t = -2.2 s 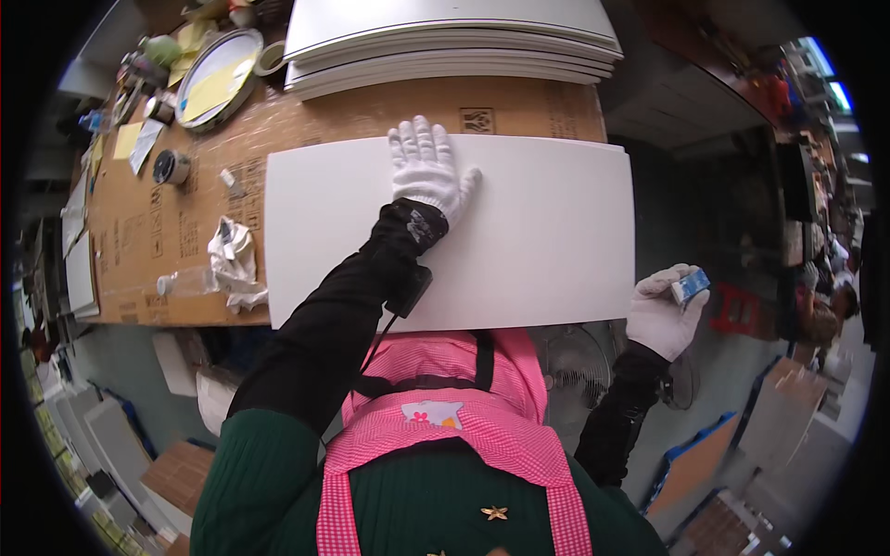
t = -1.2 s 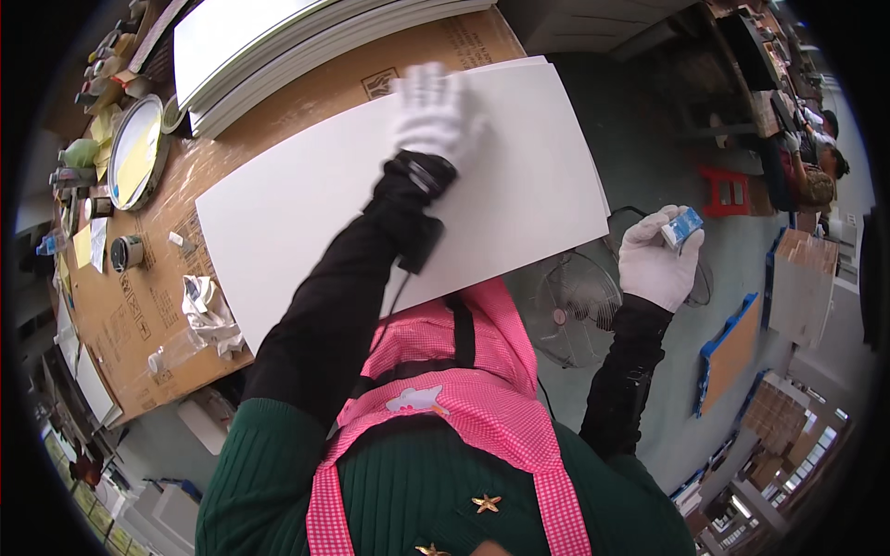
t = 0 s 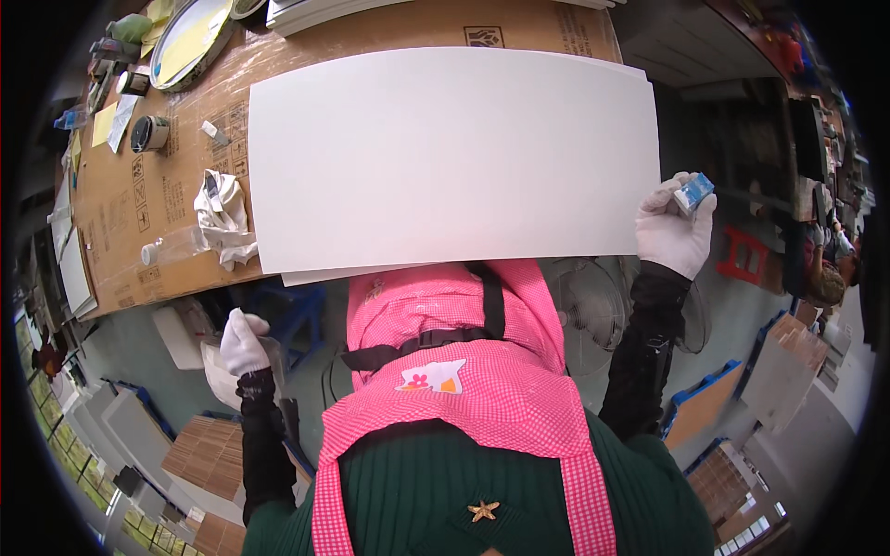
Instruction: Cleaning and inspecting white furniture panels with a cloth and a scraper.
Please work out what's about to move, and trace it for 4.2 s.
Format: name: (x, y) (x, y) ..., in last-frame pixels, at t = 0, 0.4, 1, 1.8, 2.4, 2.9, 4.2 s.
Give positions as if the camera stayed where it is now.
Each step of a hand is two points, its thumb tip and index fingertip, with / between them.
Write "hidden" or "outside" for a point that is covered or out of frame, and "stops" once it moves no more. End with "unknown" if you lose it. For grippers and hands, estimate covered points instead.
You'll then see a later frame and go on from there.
small eraser in blue sleeve: (694, 192) (697, 160) (662, 149) (668, 168) (685, 223) (702, 280) (247, 283)
left hand: (237, 308)/(253, 314) (611, 284)/(624, 251) (253, 247)/(242, 239) (254, 131)/(232, 133) (604, 113)/(588, 63) (607, 277)/(622, 264) (212, 259)/(232, 240)
right hand: (714, 200)/(697, 178) (721, 169)/(698, 141) (681, 152)/(659, 135) (685, 171)/(668, 157) (702, 230)/(690, 214) (714, 290)/(707, 274) (234, 174)/(229, 164)

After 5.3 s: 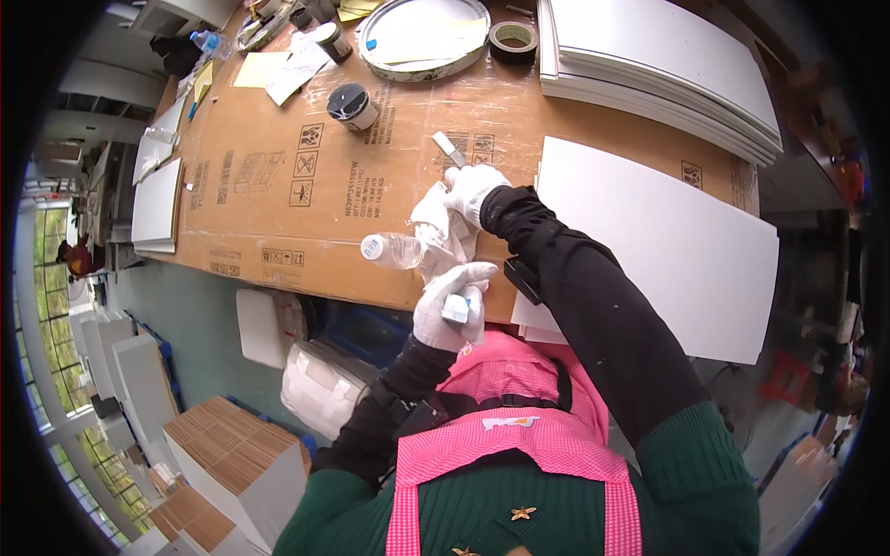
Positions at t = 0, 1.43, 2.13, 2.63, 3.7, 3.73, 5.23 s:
white furniture panel: (654, 257) (709, 290) stops
small eraser in blue sleeve: (456, 309) (693, 237) stops
thin metal scraper blade: hidden (692, 339) hidden hidden hidden hidden (751, 365)
left hand: (464, 284)/(487, 274) (706, 227)/(719, 252) (702, 224)/(716, 249) (698, 224)/(716, 251) (698, 226)/(717, 254) (699, 226)/(717, 255) (694, 220)/(713, 249)
right hand: (449, 193)/(456, 185) (678, 350)/(688, 337) (676, 354)/(684, 339) (713, 358)/(722, 347) (747, 357)/(751, 351) (758, 363)/(760, 358) (744, 370)/(750, 364)

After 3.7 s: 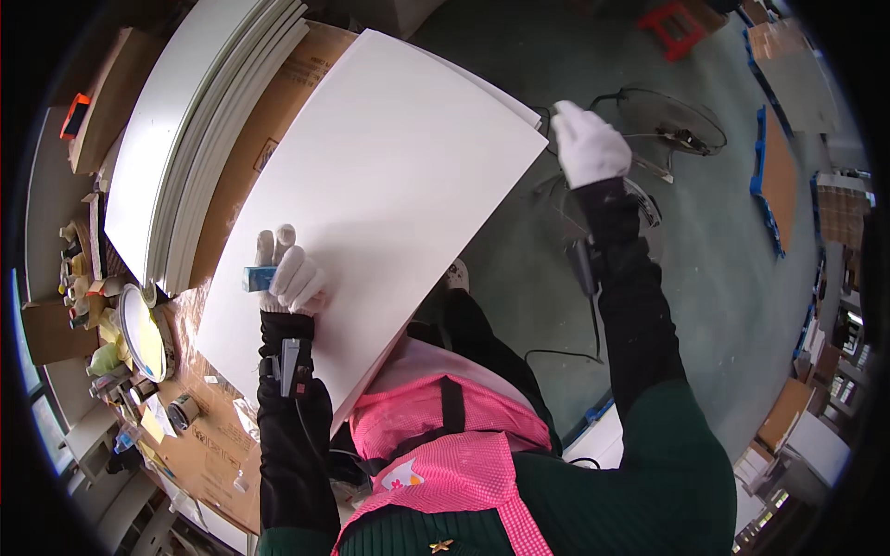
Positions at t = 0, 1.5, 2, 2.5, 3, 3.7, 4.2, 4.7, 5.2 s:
right hand: (555, 125)/(552, 115) (550, 157)/(550, 139) (553, 144)/(550, 132) (551, 147)/(544, 134) (555, 146)/(544, 130) (557, 151)/(545, 134) (557, 147)/(545, 130) (554, 150)/(541, 134) (557, 154)/(542, 134)

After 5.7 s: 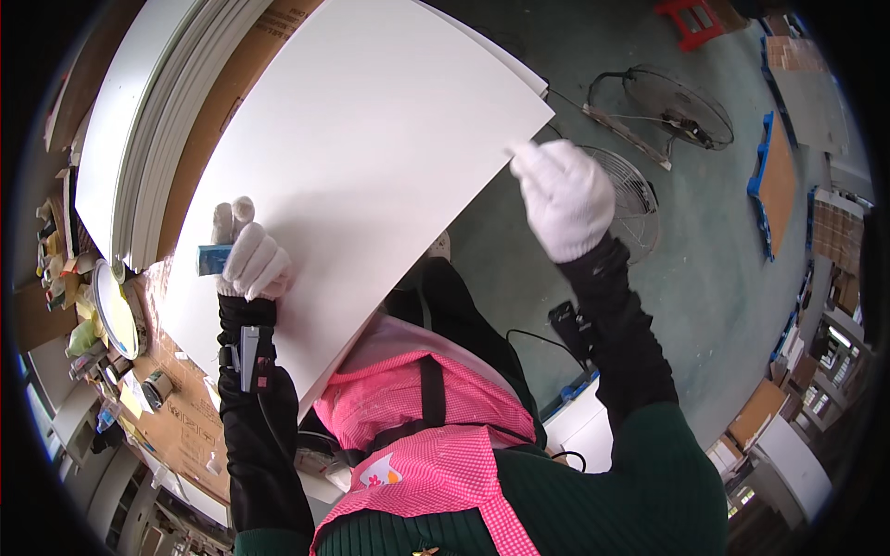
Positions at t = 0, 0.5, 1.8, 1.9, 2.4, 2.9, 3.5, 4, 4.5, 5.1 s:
white furniture panel: (350, 175) (352, 176) (296, 233) (300, 236) (290, 260) (290, 260) (283, 270) (293, 258) (306, 253) (248, 287)
small eraser in blue sleeve: (214, 260) (217, 255) (237, 289) (253, 333) (276, 465) (268, 437) (285, 443) (294, 435) (290, 429) (288, 413)
thin metal scraper blade: (510, 152) (595, 101) (353, 278) (421, 168) (311, 281) (325, 221) (348, 152) hidden hidden hidden
left hand: (223, 208)/(248, 199) (226, 204)/(250, 200) (234, 246)/(252, 264) (244, 286)/(257, 313) (263, 435)/(283, 463) (259, 407)/(273, 415) (275, 420)/(292, 395) (284, 416)/(304, 401) (279, 408)/(301, 397) (274, 391)/(290, 385)
right hand: (530, 172)/(516, 154) (603, 101)/(604, 91) (383, 294)/(374, 294) (434, 176)/(426, 165) (331, 292)/(309, 276) (273, 386)/(266, 375) (367, 174)/(373, 159) (253, 355)/(240, 355) (217, 322)/(215, 316) (193, 325)/(188, 327)

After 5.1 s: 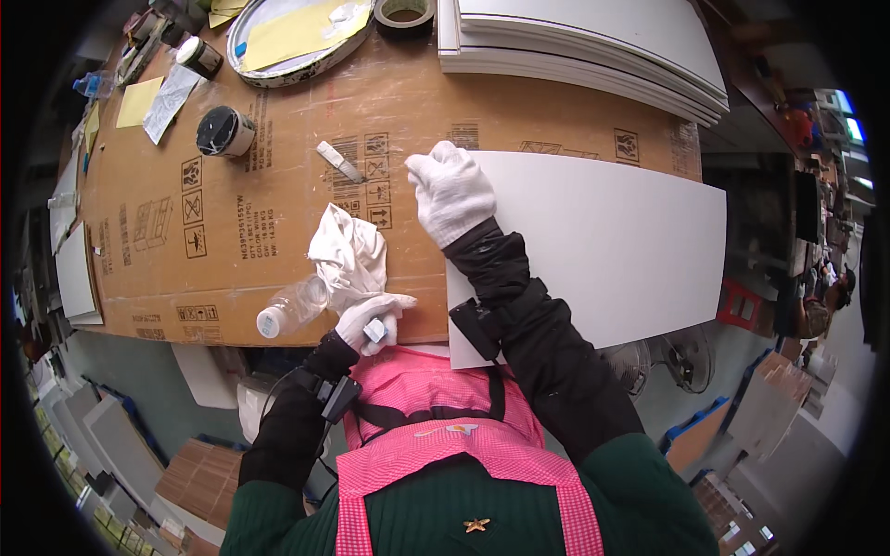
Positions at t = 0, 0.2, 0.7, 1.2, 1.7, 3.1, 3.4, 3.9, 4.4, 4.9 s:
white furniture panel: (591, 250) (581, 255) (581, 255) (581, 255) (581, 255) (581, 272) (578, 273) stops
small eraser in blue sleeve: (374, 329) (372, 331) (364, 326) (358, 325) (357, 324) (476, 219) (474, 217) stops
thin metal scraper blade: hidden (626, 162) (451, 210) (490, 283) (522, 346) hidden (591, 337) (574, 336) (579, 334) (552, 339)
left hand: (387, 297)/(409, 308) (385, 299)/(408, 306) (376, 295)/(401, 301) (373, 292)/(402, 296) (368, 291)/(399, 293) (507, 180)/(533, 196) (504, 182)/(541, 194) (504, 184)/(544, 190) (504, 183)/(545, 191) (497, 179)/(540, 187)
right hand: (439, 170)/(436, 165) (600, 160)/(607, 149) (471, 230)/(460, 219) (488, 349)/(485, 345) (520, 354)/(511, 360) (500, 361)/(504, 346) (587, 346)/(588, 343) (573, 350)/(578, 339) (578, 346)/(585, 328) (552, 351)/(556, 336)

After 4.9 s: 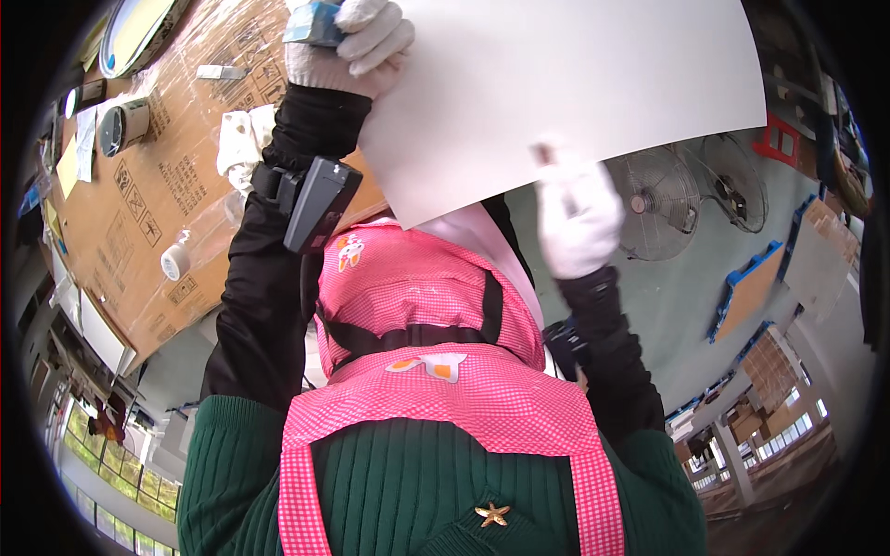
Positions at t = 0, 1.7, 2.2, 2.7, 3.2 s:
white furniture panel: (549, 63) (593, 25) (627, 24) (613, 26) (602, 23)
small eraser in blue sleeve: (313, 25) (384, 52) (528, 37) (531, 43) (579, 37)
thin metal scraper blade: (544, 154) (650, 47) (771, 50) outside outside
left hand: outside (370, 14)/outside outside (512, 1)/(573, 6) (600, 7)/(605, 70)
right hand: (549, 172)/(549, 149) (640, 15)/(625, 5) (773, 34)/(773, 32) outside outside

